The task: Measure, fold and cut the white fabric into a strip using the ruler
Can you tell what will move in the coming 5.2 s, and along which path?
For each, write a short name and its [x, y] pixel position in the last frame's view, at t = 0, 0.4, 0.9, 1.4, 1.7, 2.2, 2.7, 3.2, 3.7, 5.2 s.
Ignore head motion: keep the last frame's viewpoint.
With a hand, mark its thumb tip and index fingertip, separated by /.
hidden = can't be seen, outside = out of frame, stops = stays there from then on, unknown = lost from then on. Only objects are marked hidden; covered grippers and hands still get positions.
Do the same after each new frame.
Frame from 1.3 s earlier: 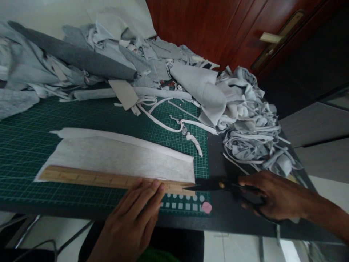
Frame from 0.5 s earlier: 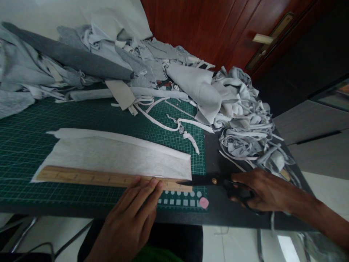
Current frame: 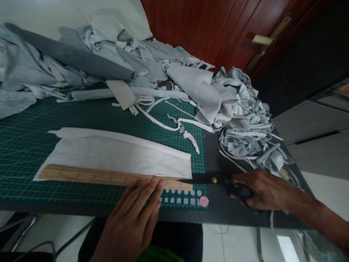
black scissors: [220, 180] [220, 181] [214, 181] [210, 180] [211, 180] [211, 180] [211, 180] [211, 179] [204, 178] [224, 163]
right hand: [237, 192]/[240, 194] [240, 195]/[239, 195] [231, 194]/[232, 193] [227, 196]/[227, 190] [227, 195]/[228, 190] [229, 194]/[232, 193] [230, 194]/[230, 193] [229, 195]/[229, 191] [220, 195]/[222, 189] [255, 180]/[240, 171]

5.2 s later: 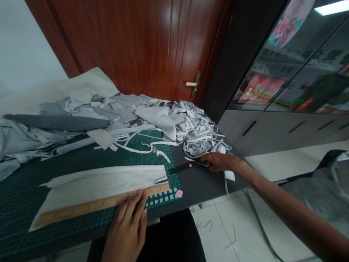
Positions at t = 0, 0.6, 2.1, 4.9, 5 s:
black scissors: [193, 165] [193, 163] [191, 179] [174, 179] [174, 179]
right hand: [213, 169]/[203, 167] [210, 174]/[205, 169] [208, 189]/[209, 184] [189, 189]/[189, 182] [189, 189]/[189, 182]

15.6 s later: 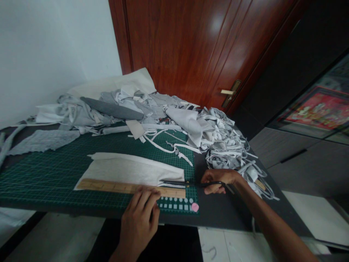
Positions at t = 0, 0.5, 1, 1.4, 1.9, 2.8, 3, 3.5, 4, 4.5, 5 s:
left hand: [154, 202]/[162, 195] [153, 202]/[161, 194] [154, 202]/[161, 187] [153, 202]/[161, 185] [153, 202]/[161, 185] [154, 202]/[161, 186] [153, 202]/[161, 185] [154, 203]/[164, 188] [153, 205]/[168, 189] stops
right hand: [206, 196]/[214, 190] [207, 197]/[214, 191] [206, 196]/[213, 190] [209, 199]/[212, 194] [209, 199]/[213, 193] [202, 200]/[209, 191] [203, 201]/[210, 191] [203, 200]/[211, 191] [203, 201]/[212, 192] [202, 199]/[213, 191] [199, 202]/[210, 194]

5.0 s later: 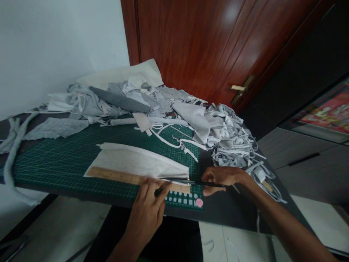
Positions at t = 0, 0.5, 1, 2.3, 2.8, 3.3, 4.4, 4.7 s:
black scissors: [194, 183] [194, 181] [194, 181] [186, 181] [185, 181] [185, 181] [185, 181] [182, 181]
right hand: [204, 198]/[214, 191] [206, 197]/[217, 190] [204, 196]/[215, 188] [198, 198]/[209, 189] [197, 196]/[206, 190] [197, 197]/[208, 190] [197, 196]/[208, 192] [195, 199]/[206, 191]

